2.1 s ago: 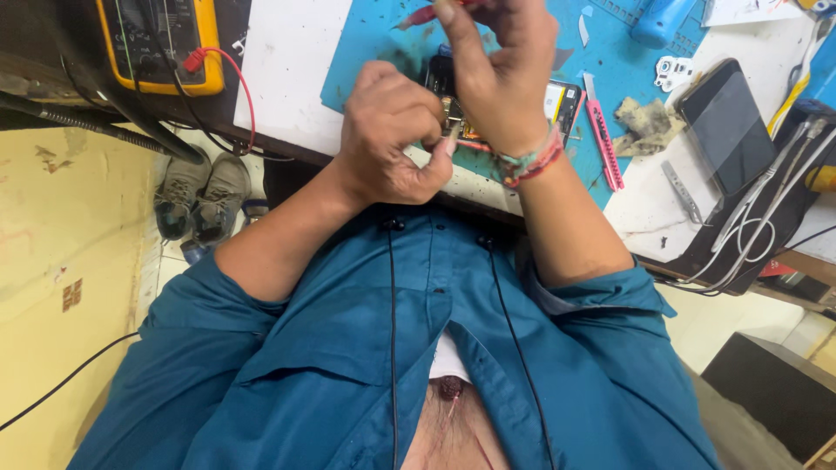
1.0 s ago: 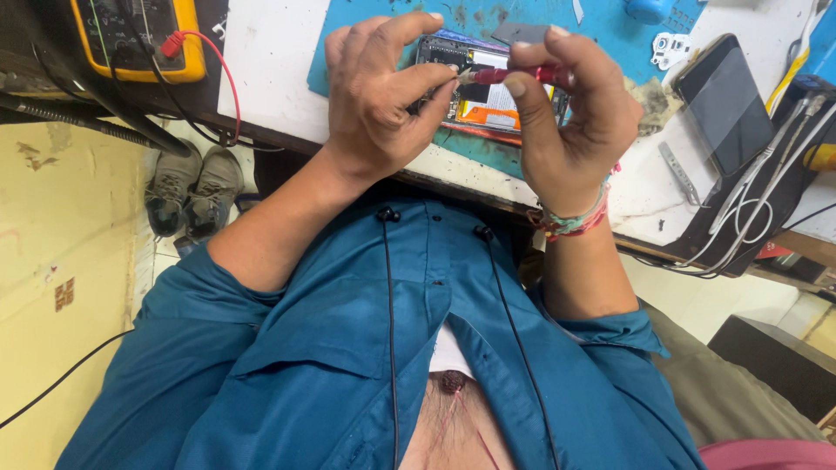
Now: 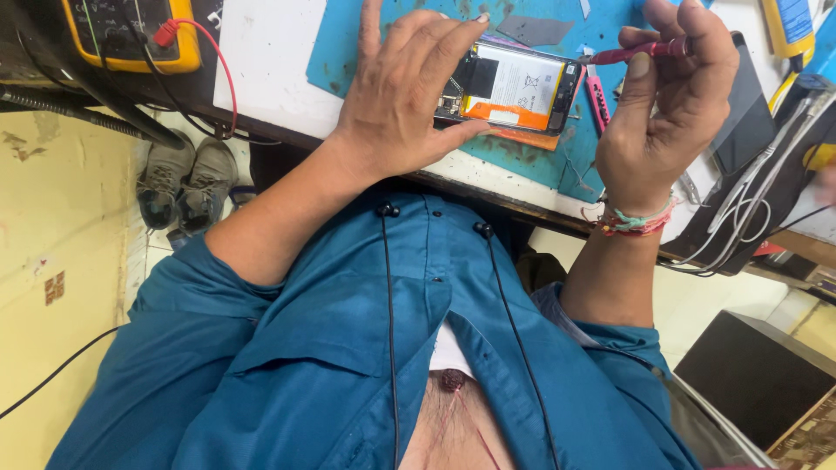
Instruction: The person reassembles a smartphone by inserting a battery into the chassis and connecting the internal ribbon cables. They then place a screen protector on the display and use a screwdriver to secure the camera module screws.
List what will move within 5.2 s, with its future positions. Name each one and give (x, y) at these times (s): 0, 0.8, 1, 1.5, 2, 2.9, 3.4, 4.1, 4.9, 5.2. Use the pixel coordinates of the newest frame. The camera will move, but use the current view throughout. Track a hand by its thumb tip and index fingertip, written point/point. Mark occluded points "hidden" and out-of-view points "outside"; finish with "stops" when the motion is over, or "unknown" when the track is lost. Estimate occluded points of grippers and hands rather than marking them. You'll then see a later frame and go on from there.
red precision screwdriver: (637, 52) (616, 65) (642, 55) (615, 61) (610, 60) (546, 44) (509, 34) (523, 46) (474, 34) (470, 34)
opened smartphone with exposed battery: (507, 89) (508, 91) (514, 89) (511, 89) (509, 90) (493, 87) stops
left hand: (480, 128)/(471, 28) (479, 131)/(470, 41) (481, 132)/(473, 42) (481, 132)/(470, 44) (481, 131)/(470, 40) (421, 45)/(396, 1) (450, 66)/(446, 54) (464, 85)/(450, 45) (463, 136)/(417, 17) (467, 136)/(422, 23)
right hand: (634, 46)/(683, 15) (630, 69)/(663, 67) (641, 56)/(687, 77) (639, 79)/(665, 70) (629, 59)/(660, 62) outside (543, 16)/outside (526, 53)/(566, 11) (493, 23)/(498, 8) (488, 22)/(495, 2)

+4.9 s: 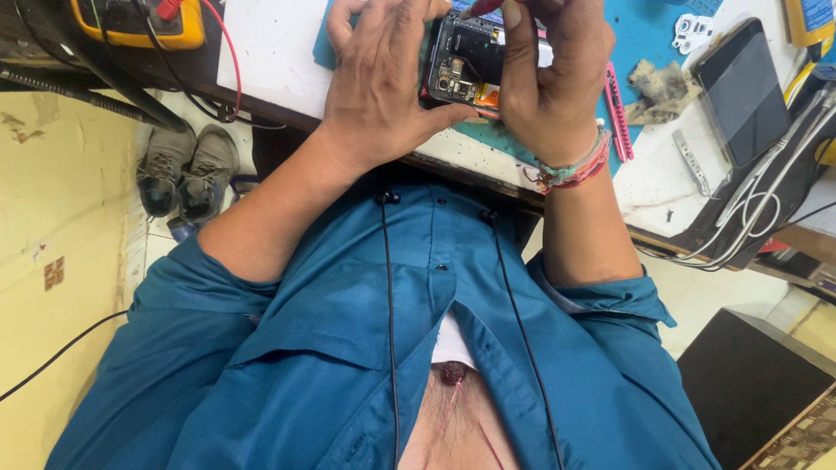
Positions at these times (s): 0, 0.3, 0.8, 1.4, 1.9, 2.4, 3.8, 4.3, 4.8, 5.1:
red precision screwdriver: (489, 5) (483, 6) (534, 39) (535, 64) (524, 80) (535, 49) hidden hidden hidden (716, 47)
opened smartphone with exposed battery: (499, 68) (498, 67) (504, 72) (527, 78) (527, 78) (517, 75) (537, 82) (538, 87) (534, 85) (538, 78)
left hand: (469, 120)/outside (474, 120)/outside (472, 126)/outside (453, 84)/(449, 78) (441, 89)/(441, 81) (473, 114)/(452, 35) (480, 118)/(456, 33) (481, 119)/(457, 36) (481, 117)/(457, 32) (477, 115)/(454, 27)
right hand: outside outside (533, 46)/outside (534, 73)/(597, 22) (507, 87)/(550, 52) (541, 58)/(587, 6) unknown

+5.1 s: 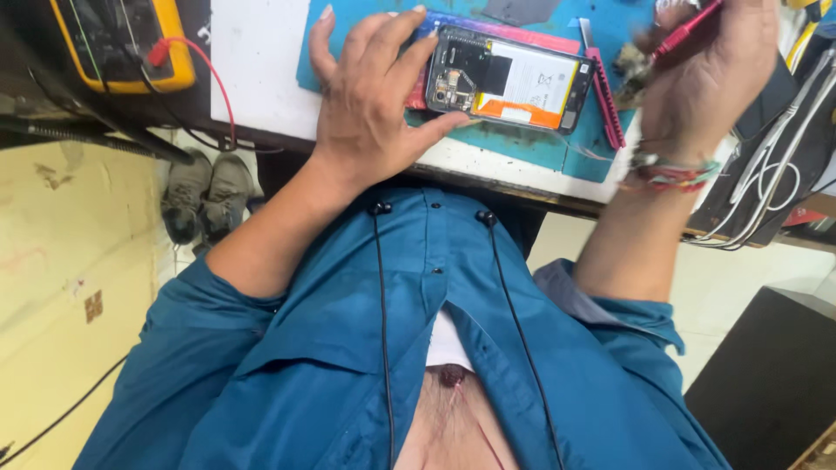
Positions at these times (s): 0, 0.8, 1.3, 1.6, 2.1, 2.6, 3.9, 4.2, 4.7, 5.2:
red precision screwdriver: (687, 29) (450, 127) (449, 118) (447, 119) (534, 29) (441, 35) (487, 102) (472, 107) (445, 105) (449, 106)
opened smartphone with exposed battery: (507, 81) (499, 85) (499, 85) (499, 85) (499, 85) (499, 85) (493, 85) (492, 86) (478, 64) (479, 62)
camera lens cover plate: (673, 7) (440, 92) (437, 95) (434, 99) (433, 101) (433, 101) (443, 102) (441, 101) stops
left hand: (456, 123)/(422, 43) (398, 94)/(405, 57) (394, 94)/(407, 77) (395, 98)/(408, 86) (370, 84)/(367, 47) (394, 88)/(371, 41) (441, 143)/(441, 90) (442, 134)/(440, 91) stops
right hand: outside (450, 130)/(446, 99) (448, 115)/(442, 90) (449, 122)/(440, 98) (497, 29)/(530, 5) (430, 42)/outside (491, 109)/(507, 78) (470, 110)/(481, 83) (453, 112)/(482, 100) (462, 121)/(500, 110)

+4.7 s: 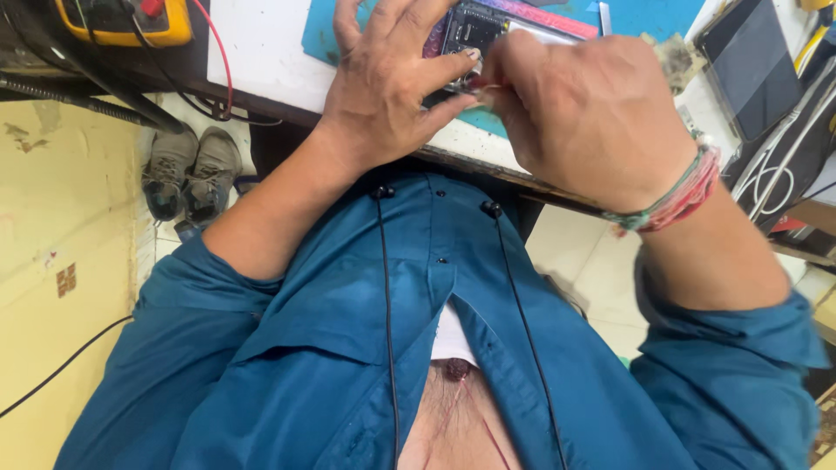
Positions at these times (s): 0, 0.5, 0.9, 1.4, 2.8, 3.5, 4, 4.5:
red precision screwdriver: (478, 82) (482, 83) (551, 60) (643, 29) (481, 2) (506, 28) (520, 37) (538, 92)
opened smartphone with exposed battery: (509, 42) (512, 40) (515, 49) (531, 69) (506, 65) (506, 65) (506, 65) (525, 67)
left hand: (457, 110)/(461, 69) (461, 110)/(466, 68) (461, 109)/(465, 70) (455, 105)/(472, 89) (422, 38)/(422, 0) (433, 43)/(433, 27) (449, 68)/(448, 32) (468, 110)/outside
right hand: (486, 90)/(518, 79) (493, 101)/(537, 92) (474, 97)/(516, 92) (601, 38)/(622, 38) outside (501, 35)/(554, 3) (522, 45)/outside (542, 94)/(568, 56)

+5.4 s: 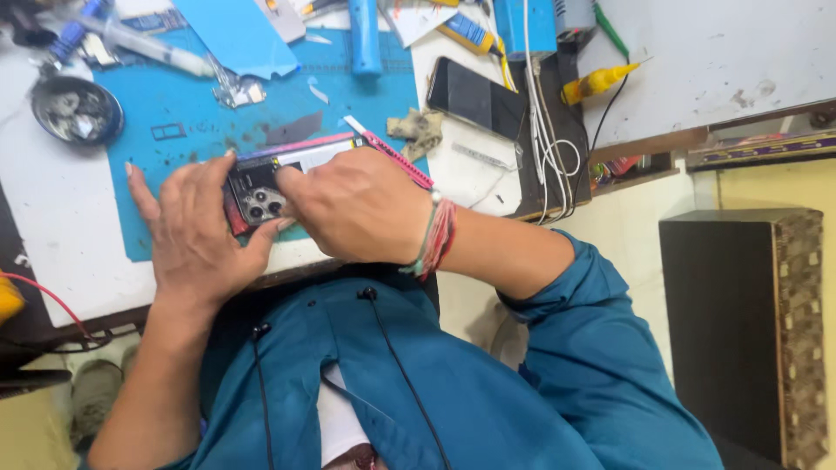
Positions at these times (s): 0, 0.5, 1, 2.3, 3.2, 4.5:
red precision screwdriver: hidden hidden hidden (333, 123) (346, 151) (354, 174)
opened smartphone with exposed battery: (290, 180) (345, 161) (340, 174) (346, 180) stops
left hand: (284, 228)/(228, 161) (341, 204)/(299, 126) (345, 216)/(310, 142) (291, 176)/(267, 155) (297, 183)/(292, 179) (345, 219)/(306, 141)
right hand: (282, 217)/(299, 198) (350, 191)/(360, 178) (346, 206)/(366, 192) (337, 119)/(350, 87) (350, 151)/(364, 118) (358, 180)/(352, 148)

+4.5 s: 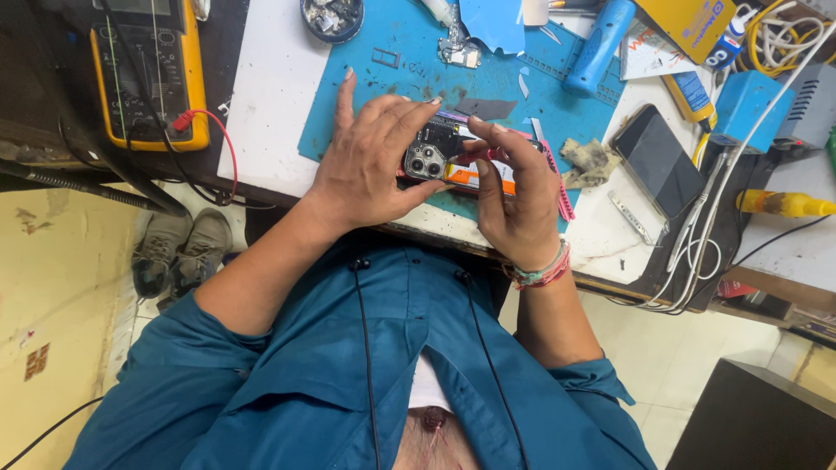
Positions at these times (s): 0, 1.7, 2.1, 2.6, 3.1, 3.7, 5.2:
red precision screwdriver: (481, 154) hidden hidden (482, 96) (429, 74) (491, 111) (443, 139)
right hand: (478, 160)/(493, 128) (472, 174)/(482, 162) (475, 171)/(490, 173) (466, 103)/(481, 79) (428, 78)/(450, 42) (491, 119)/(518, 83) (442, 148)/(445, 110)

